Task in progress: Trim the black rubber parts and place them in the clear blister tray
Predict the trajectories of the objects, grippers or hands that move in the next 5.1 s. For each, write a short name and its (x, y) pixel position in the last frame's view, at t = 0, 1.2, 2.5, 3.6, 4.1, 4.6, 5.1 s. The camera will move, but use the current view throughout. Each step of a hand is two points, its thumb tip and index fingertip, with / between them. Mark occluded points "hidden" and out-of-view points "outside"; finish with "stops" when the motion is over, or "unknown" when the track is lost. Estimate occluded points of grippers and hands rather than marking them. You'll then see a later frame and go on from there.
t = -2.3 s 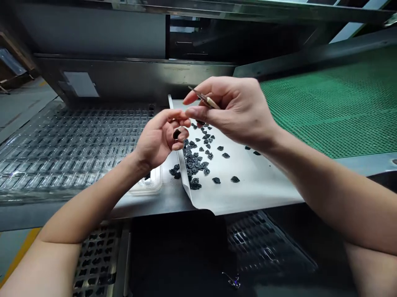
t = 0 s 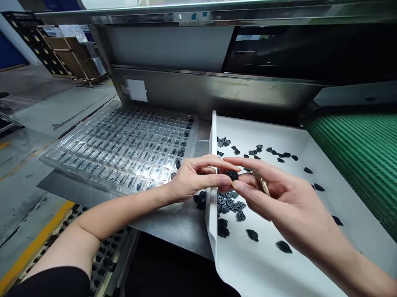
small trimming knife with cream handle: (262, 183) (246, 175) (237, 179) (261, 179) (255, 189) (248, 200) (241, 194)
black teardrop rubber part: (231, 176) (228, 169) (228, 170) (219, 174) (175, 194) (175, 194) hidden
black teardrop rubber part: hidden hidden hidden hidden hidden (192, 179) (208, 180)
left hand: (237, 183)/(238, 172) (224, 167)/(228, 162) (221, 168)/(225, 163) (221, 169)/(226, 171) (160, 191)/(168, 187) (198, 138)/(218, 153) (231, 147)/(248, 144)
right hand: (233, 180)/(225, 159) (244, 175)/(232, 157) (238, 178)/(232, 159) (243, 174)/(240, 152) unknown

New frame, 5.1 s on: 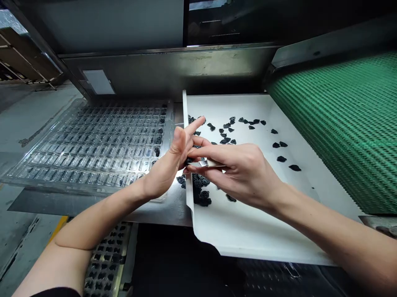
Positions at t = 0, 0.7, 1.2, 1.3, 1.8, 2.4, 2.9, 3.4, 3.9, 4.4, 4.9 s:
small trimming knife with cream handle: (206, 164) (220, 143) (215, 147) (215, 145) (208, 149) (207, 150) (204, 153) (200, 156) stops
black teardrop rubber part: (174, 159) (195, 156) (192, 158) (191, 157) (187, 154) (185, 154) (182, 148) (183, 152) (182, 154) stops
left hand: (180, 120)/(207, 116) (192, 156)/(199, 148) (190, 158)/(196, 150) (189, 157)/(196, 150) (186, 158)/(192, 148) (185, 156)/(186, 146) (181, 149)/(182, 143) (181, 150)/(182, 147) (181, 153)/(182, 149) (179, 153)/(179, 150) (179, 155)/(179, 151)
right hand: (200, 163)/(187, 158) (194, 150)/(202, 158) (191, 151)/(198, 161) (189, 153)/(199, 162) (189, 156)/(196, 168) (187, 156)/(195, 171) (194, 154)/(188, 138) (195, 156)/(184, 142) stops

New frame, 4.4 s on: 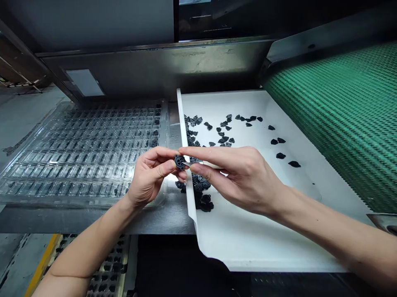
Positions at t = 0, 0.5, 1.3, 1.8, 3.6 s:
small trimming knife with cream handle: (197, 166) (198, 165) (207, 164) (210, 164) hidden
black teardrop rubber part: (179, 162) (180, 164) (186, 171) (135, 185) hidden
left hand: (177, 160)/(177, 156) (177, 162)/(177, 157) (186, 170)/(189, 163) (135, 191)/(139, 183) (213, 192)/(209, 198)
right hand: (195, 165)/(180, 150) (196, 163)/(182, 150) (193, 170)/(187, 142) (198, 165)/(188, 146) unknown

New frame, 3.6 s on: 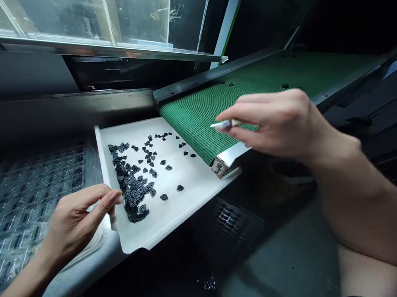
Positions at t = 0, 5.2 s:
left hand: (120, 196)/(121, 202) (142, 216)/(163, 202)

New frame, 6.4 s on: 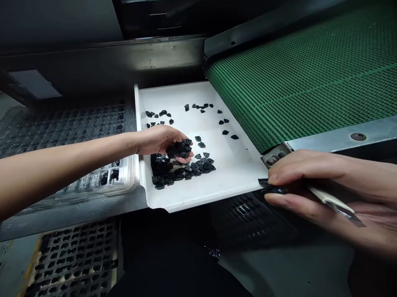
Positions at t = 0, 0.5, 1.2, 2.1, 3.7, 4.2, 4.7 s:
small trimming knife with cream handle: (332, 203) (312, 193) (320, 199) (296, 196) (229, 195) (129, 248) (66, 282)
small stack of black rubber parts: (272, 186) (262, 180) (266, 184) (255, 177) (196, 174) (125, 227) (74, 266)
handful of black rubber parts: (180, 149) (184, 149) (183, 147) hidden (129, 152) hidden hidden
left hand: (183, 141)/(192, 146) (185, 156)/(196, 147) (193, 148)/(190, 148) (194, 158)/(191, 155) (117, 123)/(140, 138) (66, 265)/(109, 242) outside/(74, 275)
right hand: (271, 190)/(275, 184) (257, 180)/(266, 177) (259, 184)/(269, 180) (249, 181)/(256, 176) (187, 185)/(198, 174) unknown

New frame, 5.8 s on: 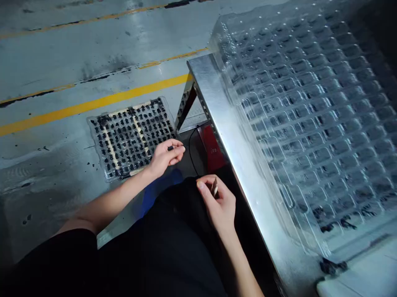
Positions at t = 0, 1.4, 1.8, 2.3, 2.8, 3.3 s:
small trimming knife with cream handle: (215, 188) (210, 211) (209, 211) (208, 208) (207, 208) (231, 245)
small stack of black rubber parts: (171, 148) (158, 102) (160, 102) (159, 101) (160, 99) hidden
left hand: (184, 146)/(180, 147) (155, 97)/(157, 99) (162, 93)/(163, 97) (163, 92)/(162, 95) (147, 99)/(161, 103) (219, 191)/(213, 194)
right hand: (198, 181)/(197, 186) (201, 202)/(198, 204) (201, 201)/(198, 202) (201, 199)/(197, 201) (199, 201)/(195, 202) (228, 236)/(223, 232)

